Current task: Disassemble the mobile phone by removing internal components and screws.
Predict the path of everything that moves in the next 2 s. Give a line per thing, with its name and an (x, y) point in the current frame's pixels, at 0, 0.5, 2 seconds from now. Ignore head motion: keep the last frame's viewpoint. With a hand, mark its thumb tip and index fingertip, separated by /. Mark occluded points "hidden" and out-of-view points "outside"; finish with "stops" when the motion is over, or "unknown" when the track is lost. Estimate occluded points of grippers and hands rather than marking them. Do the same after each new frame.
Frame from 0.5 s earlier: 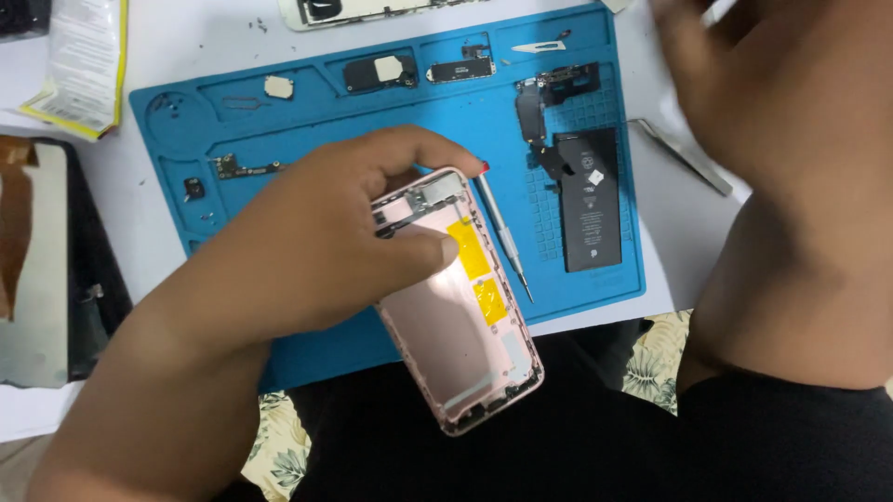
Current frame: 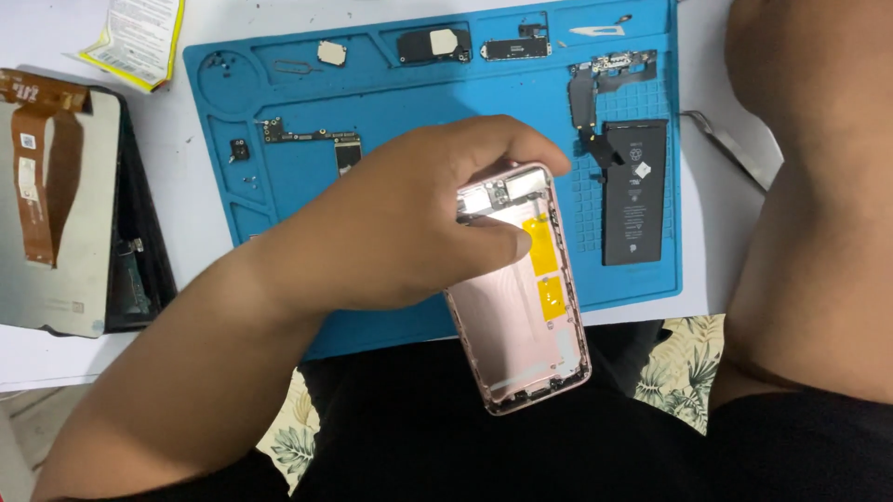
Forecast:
pink phone housing: (519, 290) (502, 287) (486, 278)
straight metal tweezers: hidden (698, 187) (607, 189)
left hand: (501, 231)/(558, 179) (491, 230)/(545, 179) (475, 220)/(522, 183)

